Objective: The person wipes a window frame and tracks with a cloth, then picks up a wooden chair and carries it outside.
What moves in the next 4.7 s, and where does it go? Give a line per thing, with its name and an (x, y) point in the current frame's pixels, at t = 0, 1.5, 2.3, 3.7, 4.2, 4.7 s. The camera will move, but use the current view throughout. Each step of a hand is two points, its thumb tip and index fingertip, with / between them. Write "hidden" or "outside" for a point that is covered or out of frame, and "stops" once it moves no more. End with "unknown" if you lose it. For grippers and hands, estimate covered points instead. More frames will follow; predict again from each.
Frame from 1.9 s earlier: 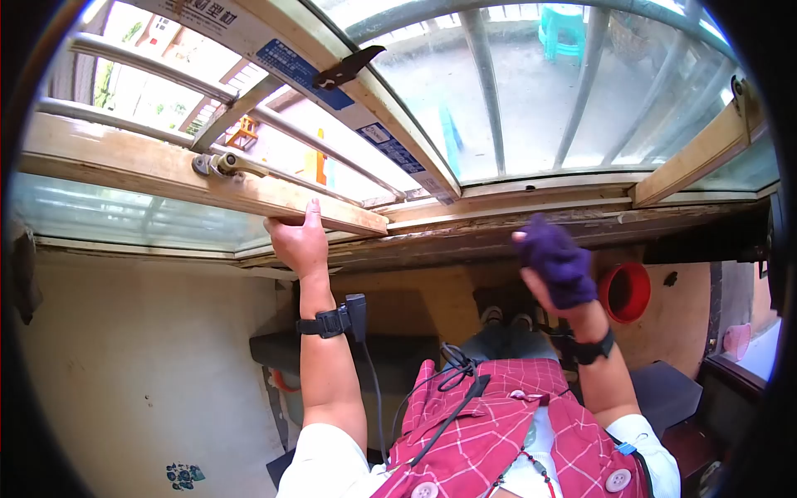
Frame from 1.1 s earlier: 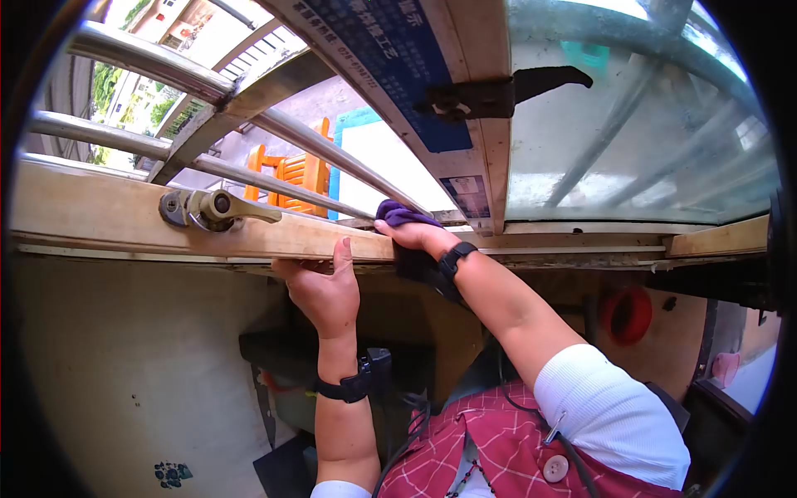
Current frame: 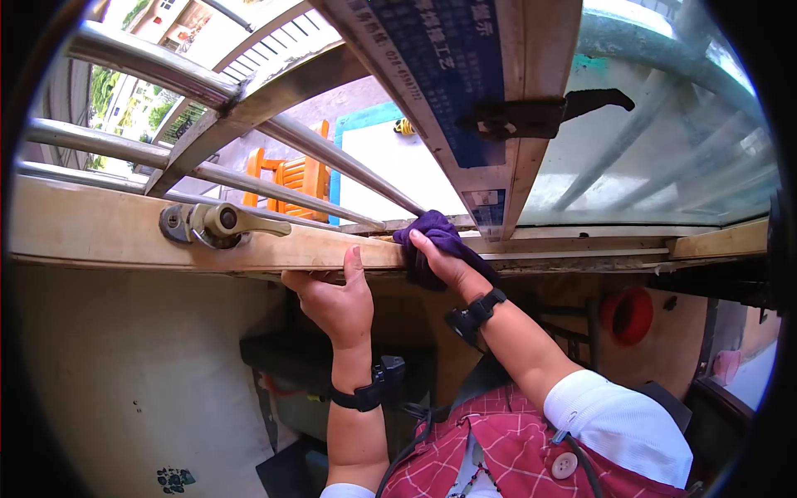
purple cloth: (433, 239) (427, 239) (427, 246) (583, 274) (630, 279) (604, 276)
sliding glass window sash with metal latch: (137, 255) (141, 256) (147, 261) (143, 262) (153, 261) (149, 267)
right hand: (410, 232)/(407, 236) (397, 235)/(402, 233) (398, 245)/(401, 238) (574, 282)/(578, 273) (609, 279)/(617, 268) (585, 278)/(588, 276)

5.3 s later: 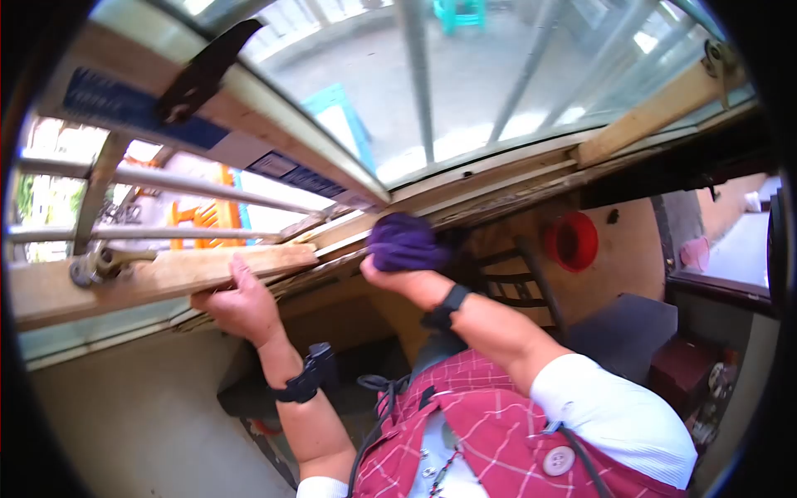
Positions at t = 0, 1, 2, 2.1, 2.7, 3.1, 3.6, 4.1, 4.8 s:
purple cloth: (405, 243) (398, 250) (546, 193) (578, 185) (458, 226) (394, 288) (475, 287) (482, 290) (493, 295)
sliding glass window sash with metal latch: (106, 324) (104, 322) (123, 316) (131, 314) (128, 315) (87, 321) (102, 256) (217, 133) hidden
left hand: (233, 257)/(200, 279) (237, 256)/(203, 277) (235, 255)/(202, 280) (234, 254)/(201, 277) (232, 255)/(202, 277) (236, 254)/(206, 275) (366, 238)/(306, 228) (623, 202)/(585, 130) (433, 261)/(424, 237)
right hand: (371, 264)/(378, 267) (366, 268)/(366, 261) (538, 188)/(535, 185) (568, 176)/(565, 173) (442, 230)/(440, 226) (377, 300)/(373, 299) (475, 284)/(459, 284) (501, 291)/(486, 290) (492, 304)/(473, 304)

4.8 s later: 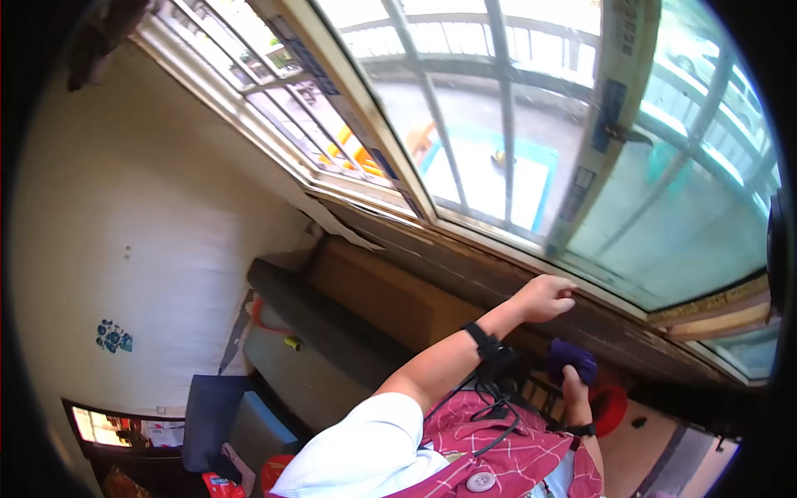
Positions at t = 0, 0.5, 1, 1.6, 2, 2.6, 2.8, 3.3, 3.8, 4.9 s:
purple cloth: (570, 361) (541, 323) (559, 323) (580, 335) (565, 337) (690, 247) (735, 173) (469, 220) (441, 224) (398, 190)
left hand: (571, 303)/(574, 287) (513, 309)/(524, 319) (517, 268)/(542, 286) (550, 292)/(559, 293) (571, 283)/(582, 285) (425, 246)/(434, 232) (361, 253)/(372, 246) (361, 230)/(367, 227) (327, 235)/(333, 235) (308, 191)/(313, 194)
right hand: (565, 367)/(555, 357) (555, 330)/(539, 317) (609, 310)/(585, 293) (593, 381)/(593, 335) (614, 344)/(603, 320) (715, 227)/(750, 181) unknown

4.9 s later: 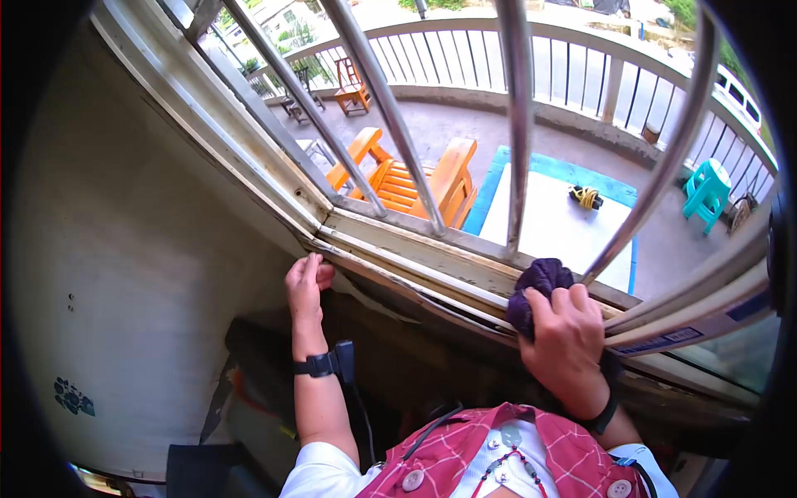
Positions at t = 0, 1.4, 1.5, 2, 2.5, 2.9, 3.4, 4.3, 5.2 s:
purple cloth: (540, 289) (520, 295) (531, 298) (438, 267) (472, 273) (366, 247) (431, 264) (523, 408) (552, 337)
left hand: (312, 254)/(321, 258) (310, 237)/(315, 256) (310, 238)/(315, 258) (308, 238)/(314, 256) (310, 238)/(316, 257) (316, 247)/(320, 254) (299, 254)/(299, 269) (514, 376)/(529, 381) (631, 299)/(634, 281)
right hand: (529, 326)/(535, 294) (528, 305)/(539, 288) (535, 307)/(551, 294) (383, 255)/(384, 253) (464, 278)/(476, 269) (314, 240)/(318, 207) (427, 289)/(417, 264) (561, 457)/(578, 411) (529, 375)/(549, 354)

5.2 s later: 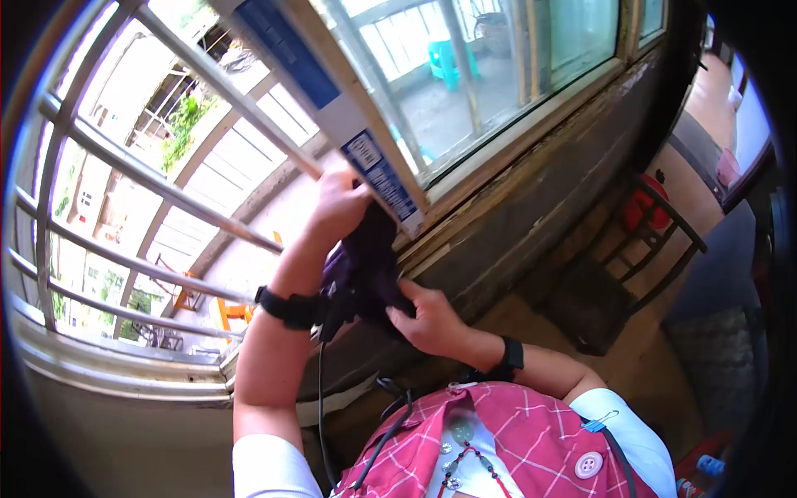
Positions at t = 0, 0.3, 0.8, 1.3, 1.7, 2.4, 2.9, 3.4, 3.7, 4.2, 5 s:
purple cloth: (367, 271) (367, 265) (366, 274) (344, 315) (329, 328) (363, 265) (360, 280) (361, 286) (367, 286) (368, 284) (347, 300)
left hand: (378, 187)/(374, 177) (372, 194)/(385, 183) (377, 204)/(384, 208) (245, 300)/(256, 266) (297, 285)/(309, 277) (371, 150)/(388, 153) (401, 193)/(419, 179) (382, 199)/(390, 191) (385, 209)/(399, 205) (393, 220)/(402, 218) (333, 273)/(360, 260)
right hand: (391, 307)/(385, 281) (395, 305)/(386, 283) (395, 306)/(392, 287) (385, 292)/(377, 267) (308, 300)/(293, 269) (445, 312)/(447, 296) (445, 332)/(441, 323) (465, 326)/(463, 319) (457, 345)/(458, 339) (460, 343)/(463, 340) (479, 346)/(484, 343)

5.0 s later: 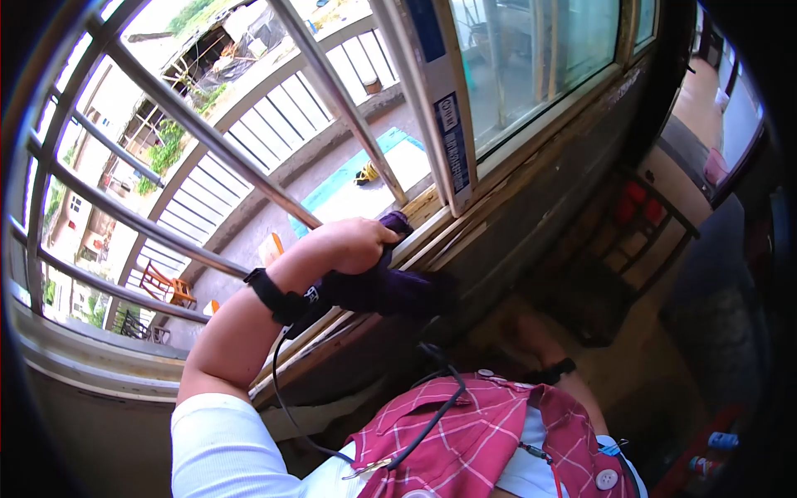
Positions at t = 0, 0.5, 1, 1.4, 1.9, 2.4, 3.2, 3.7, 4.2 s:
purple cloth: (386, 280) (400, 284) (384, 294) (394, 296) (383, 300) (398, 278) (383, 294) (287, 369) (249, 407)
left hand: (374, 251)/(397, 240) (413, 221)/(431, 213) (365, 255)/(384, 249) (414, 215)/(426, 208) (378, 251)/(393, 239) (412, 196)/(428, 186) (371, 249)/(393, 239) (261, 352)/(268, 341) (191, 400)/(189, 382)
right hand: (501, 333)/(505, 332) (500, 338)/(497, 334) (502, 331)/(504, 322) (505, 334)/(504, 330) (505, 347)/(502, 345) (520, 344)/(520, 343) (510, 361)/(511, 356) (512, 349)/(510, 347) (419, 359)/(408, 337)

